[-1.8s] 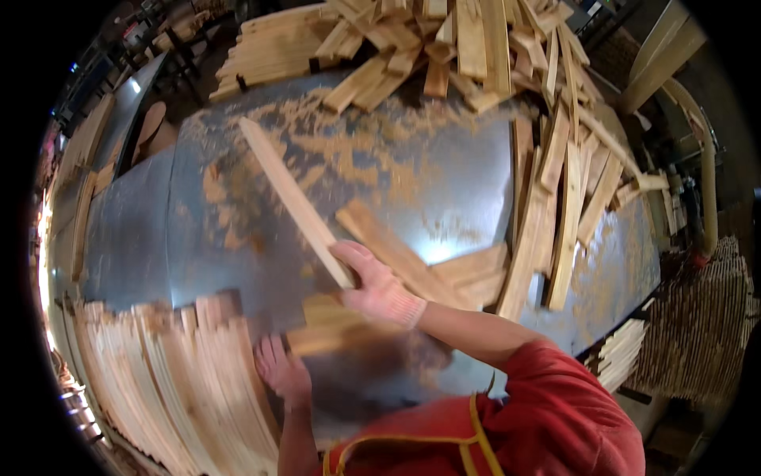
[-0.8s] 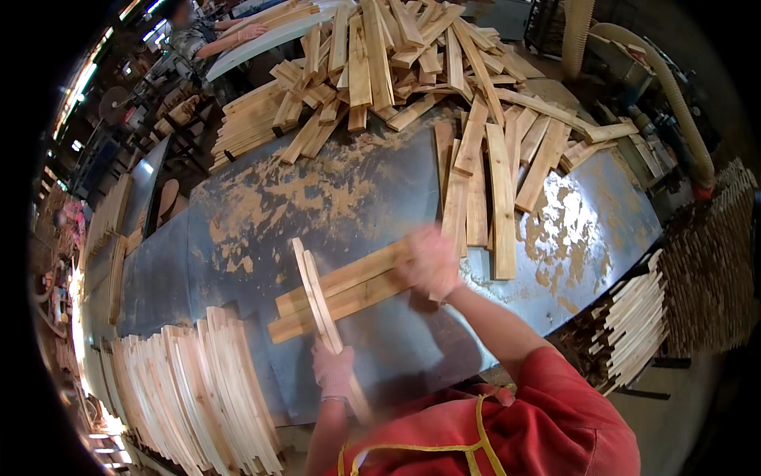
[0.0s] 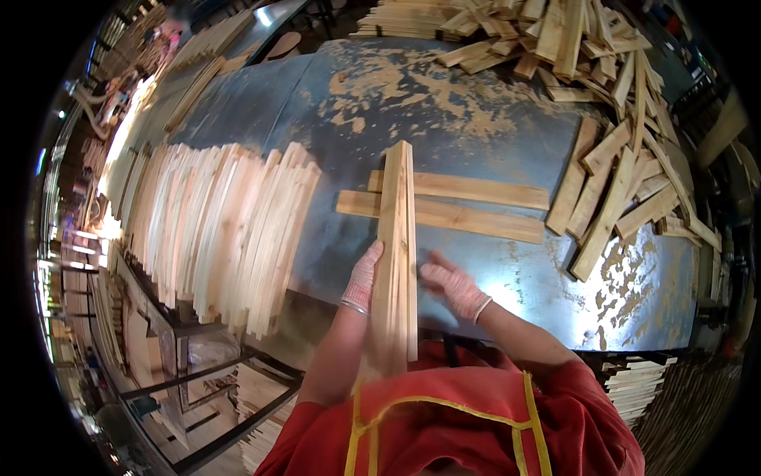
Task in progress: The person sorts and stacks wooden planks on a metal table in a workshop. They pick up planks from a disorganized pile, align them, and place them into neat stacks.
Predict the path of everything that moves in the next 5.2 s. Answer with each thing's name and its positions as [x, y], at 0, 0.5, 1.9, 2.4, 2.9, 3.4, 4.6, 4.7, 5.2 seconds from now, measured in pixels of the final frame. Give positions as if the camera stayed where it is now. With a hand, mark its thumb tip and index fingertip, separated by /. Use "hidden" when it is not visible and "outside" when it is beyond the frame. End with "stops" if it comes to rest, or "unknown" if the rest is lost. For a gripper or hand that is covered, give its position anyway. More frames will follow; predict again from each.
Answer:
pale wooden plank: [388, 256] [334, 221] [304, 262] hidden hidden hidden hidden hidden hidden
tan wooden plank: [401, 256] [341, 223] [311, 259] hidden hidden hidden hidden hidden hidden
light wooden plank: [411, 252] [351, 218] [320, 256] hidden hidden hidden hidden hidden hidden
golden wooden plank: [461, 188] [461, 188] [331, 250] hidden hidden hidden hidden hidden hidden
golden wooden plank: [442, 215] [445, 217] [323, 254] hidden hidden hidden hidden hidden hidden
pinkish wooden plank: hidden hidden [282, 252] [358, 189] outside hidden hidden hidden hidden
reddish wooden plank: hidden hidden hidden [565, 168] [565, 168] [565, 168] [520, 210] [512, 214] [430, 238]
tan wooden plank: [608, 145] [608, 145] [608, 145] [608, 145] [608, 145] [591, 152] [544, 213] [536, 218] [450, 240]
knotty tan wooden plank: [587, 194] [587, 194] [587, 194] [587, 194] [587, 194] [587, 194] [560, 223] [553, 227] [506, 229]
yellowish plank with a dark knot: [606, 214] [606, 214] [606, 214] [606, 214] [606, 214] [606, 214] [567, 237] [559, 241] [523, 233]
long golden wooden plank: hidden hidden hidden [641, 103] [641, 103] [638, 89] [641, 67] stops
left hand: [389, 245]/[401, 242] [346, 269]/[313, 237] [250, 313]/[261, 302] [348, 307]/[359, 293] [570, 91]/[568, 81] [572, 192]/[568, 160] [535, 237]/[518, 213] [525, 241]/[511, 222] [442, 285]/[418, 253]
right hand: [420, 274]/[417, 262] [425, 240]/[424, 214] [322, 261]/[330, 249] [390, 253]/[397, 231] [612, 199]/[614, 190] [623, 135]/[635, 132] [558, 240]/[555, 232] [552, 242]/[549, 235] [430, 331]/[425, 317]

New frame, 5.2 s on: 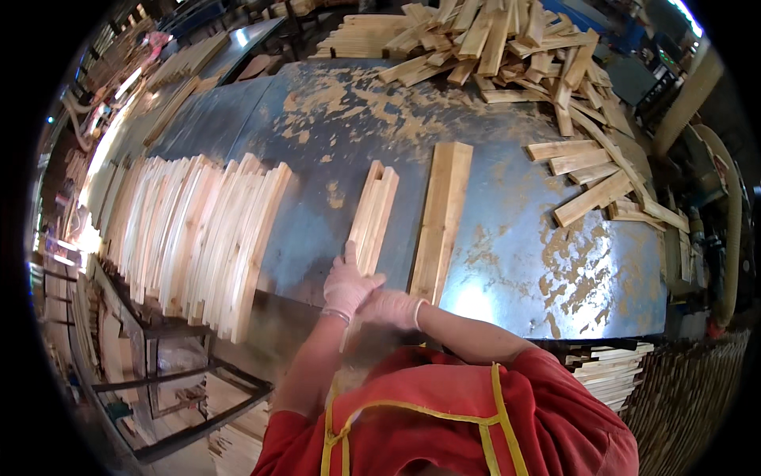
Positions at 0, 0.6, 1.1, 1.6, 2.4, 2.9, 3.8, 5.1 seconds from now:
reddish wooden plank: [361, 232] [256, 235] hidden hidden hidden hidden hidden hidden
tan wooden plank: [377, 232] [272, 242] hidden hidden hidden hidden hidden hidden
knotty tan wooden plank: [433, 220] [433, 220] [452, 193] [445, 191] [289, 226] hidden hidden hidden
yellowish plank with a dark knot: [449, 223] [449, 223] [467, 196] [458, 192] [307, 233] hidden hidden hidden
long golden wooden plank: [579, 62] [579, 62] [579, 62] [584, 63] [571, 196] [549, 272] [611, 409] hidden
tan wooden plank: [593, 199] [593, 199] [593, 199] [593, 199] [593, 199] [593, 199] [590, 186] [295, 248]
left hand: [373, 275]/[350, 247] [273, 284]/[248, 258] [448, 272]/[424, 233] [442, 262]/[421, 227] [285, 293]/[267, 264] [473, 303]/[490, 278] [552, 206]/[547, 179] [363, 277]/[352, 244]
right hand: [361, 318]/[358, 307] [522, 238]/[518, 232] [568, 119]/[580, 119] [571, 83]/[578, 82] [547, 269]/[552, 247] [520, 335]/[540, 305] [598, 406]/[593, 416] [601, 278]/[602, 270]

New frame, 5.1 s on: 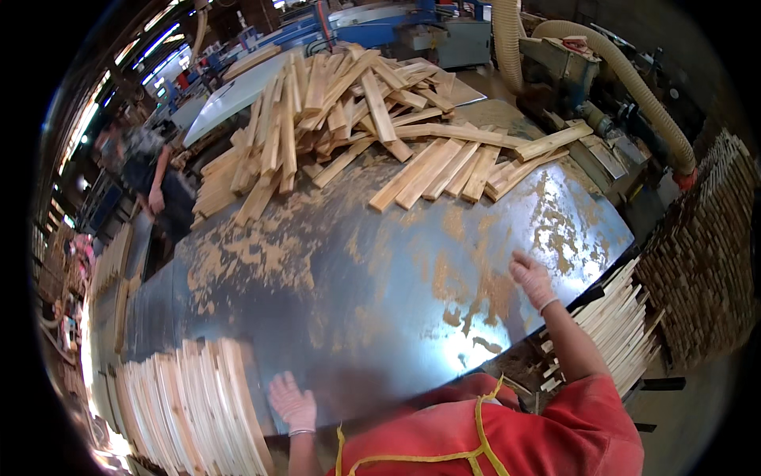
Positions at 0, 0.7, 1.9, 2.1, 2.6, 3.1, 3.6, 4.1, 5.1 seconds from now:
long pale wooden plank: [458, 132] [459, 137] [431, 247] [431, 247] [431, 247] [431, 247] [431, 247] [431, 247] [414, 261]
yellowish wooden plank: [416, 117] [416, 117] [416, 117] [404, 127] [445, 177] [455, 208] [465, 167] [374, 255] [295, 366]
reddish wooden plank: hidden hidden hidden hidden [397, 110] [404, 119] [397, 155] [348, 246] [278, 356]
orange wooden plank: [404, 175] [411, 174] [419, 180] stops
left hand: [307, 394]/[283, 375] [389, 219]/[378, 199] [370, 111]/[372, 118] [363, 136]/[357, 135] [389, 146]/[371, 137] [394, 147]/[384, 140] [371, 237]/[375, 240] [384, 319]/[367, 312] [314, 391]/[300, 385]
right hand: [512, 266]/[514, 254] [429, 142]/[426, 127] [439, 147]/[429, 130] [418, 134]/[410, 122] [517, 191]/[500, 179] [534, 231]/[515, 208] [506, 222]/[492, 228] [381, 339]/[384, 327] [409, 301]/[403, 278]

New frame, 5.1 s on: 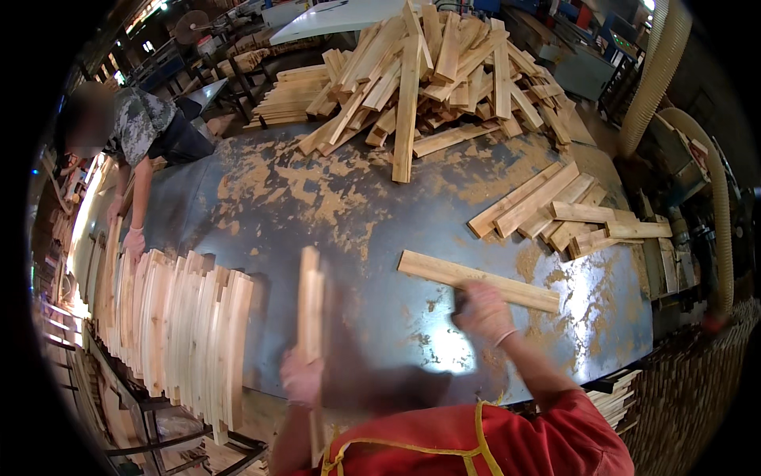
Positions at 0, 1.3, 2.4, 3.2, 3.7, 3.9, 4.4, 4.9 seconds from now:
long pale wooden plank: [478, 282] [548, 227] [549, 235] [461, 328] [461, 328] [422, 377] [411, 335] [304, 331]
yellowish wooden plank: [316, 345] [285, 255] hidden hidden hidden hidden hidden hidden
reddish wooden plank: [306, 333] [277, 247] hidden hidden hidden hidden hidden hidden
long tan wooden plank: [407, 109] [412, 75] hidden hidden hidden hidden hidden hidden
light yellow wooden plank: [455, 137] [455, 137] [482, 183] [510, 76] stops
orange wooden plank: [514, 200] [514, 200] [514, 200] [522, 206] [401, 279] [381, 298] [381, 314] [289, 322]
pinkish wooden plank: [536, 200] [536, 200] [536, 200] [537, 209] [418, 267] [398, 286] [395, 308] [298, 322]
pale wooden plank: [589, 213] [589, 213] [589, 213] [570, 231] [463, 303] [420, 363] [417, 304] [300, 326]
left hand: [317, 363]/[303, 351] [393, 124]/[387, 125] [453, 227]/[444, 214] [501, 267]/[491, 234] [394, 363]/[368, 338] [386, 379]/[359, 350] [380, 379]/[354, 342] [291, 385]/[270, 361]
right hand: [457, 320]/[461, 294] [451, 190]/[450, 175] [530, 230]/[534, 214] [564, 251]/[556, 229] [456, 326]/[474, 285] [405, 376]/[415, 332] [411, 300]/[420, 297] [507, 320]/[510, 310]

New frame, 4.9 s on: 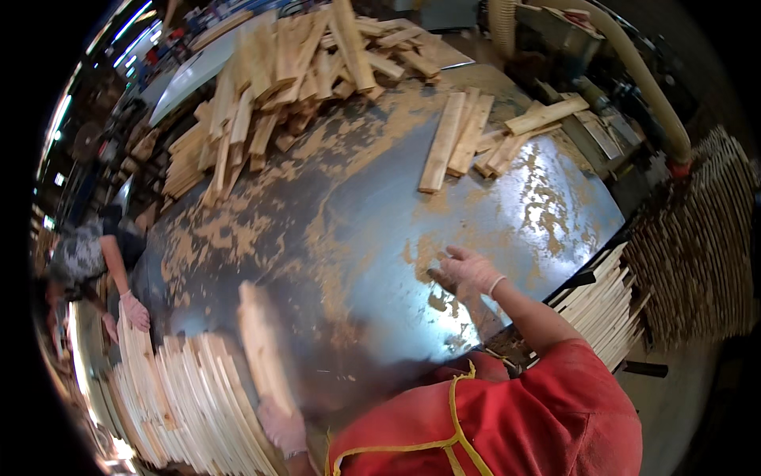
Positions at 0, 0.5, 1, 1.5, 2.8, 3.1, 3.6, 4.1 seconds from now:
long pale wooden plank: [271, 357] [265, 329] hidden hidden hidden hidden hidden hidden
orange wooden plank: [254, 355] [238, 323] hidden hidden hidden hidden hidden hidden
pinkish wooden plank: [262, 351] [253, 322] hidden hidden hidden hidden hidden hidden
pale wooden plank: [266, 355] [259, 326] hidden hidden hidden hidden hidden hidden
yellowish wooden plank: [547, 115] [547, 115] [527, 125] [515, 141] [269, 402] stops
light wooden plank: [442, 142] [442, 142] [442, 142] [458, 137] [370, 290] stops
wooden plank with dark knots: [471, 134] [471, 134] [471, 134] [479, 136] [370, 274] [369, 263] [356, 289] [316, 314]
tan wooden plank: hidden [513, 135] [513, 135] [513, 135] [513, 135] [513, 135] [409, 185] [437, 191]
left hand: [291, 411]/[262, 398] [327, 300]/[299, 275] [429, 153]/[409, 137] [471, 171]/[458, 144] [285, 391]/[259, 375] [332, 361]/[300, 342] [380, 327]/[349, 304] [334, 324]/[297, 313]
right hand: [441, 262]/[444, 250] [534, 140]/[535, 152] [525, 127]/[524, 134] [508, 139]/[507, 140] [365, 337]/[362, 317] [403, 309]/[408, 264] [392, 194]/[404, 165] [435, 222]/[442, 190]

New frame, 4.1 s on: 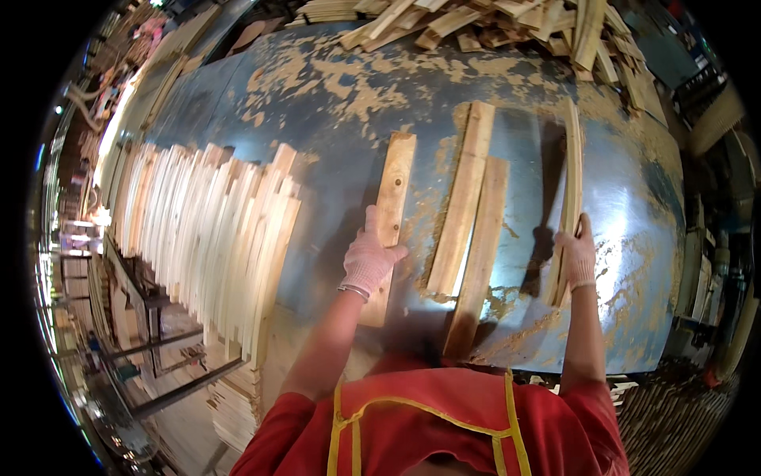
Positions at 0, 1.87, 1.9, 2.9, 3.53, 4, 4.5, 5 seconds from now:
light wooden plank: [463, 200] [297, 237] [294, 238] hidden hidden hidden hidden hidden
wooden plank with dark knots: [388, 226] [207, 235] [205, 232] hidden hidden hidden hidden hidden
brown wooden plank: [478, 258] [305, 243] [302, 243] hidden hidden hidden hidden hidden
tan wooden plank: [567, 202] [315, 285] [311, 287] hidden hidden hidden hidden hidden
bundle of pale wooden planks: hidden hidden hidden [278, 261] [278, 261] [300, 269] [322, 255] [292, 61]
left hand: [396, 247]/[367, 209] [210, 281]/[203, 259] [210, 282]/[205, 257] [391, 400]/[397, 375] [252, 361]/[244, 356] [289, 348]/[300, 340] [296, 254]/[282, 253] [241, 166]/[206, 129]
right hand: [557, 236]/[581, 214] [289, 310]/[316, 275] [285, 312]/[310, 276] [574, 381]/[580, 374] [515, 374]/[512, 374] [348, 292]/[371, 266] [333, 242]/[355, 233] [308, 139]/[346, 85]

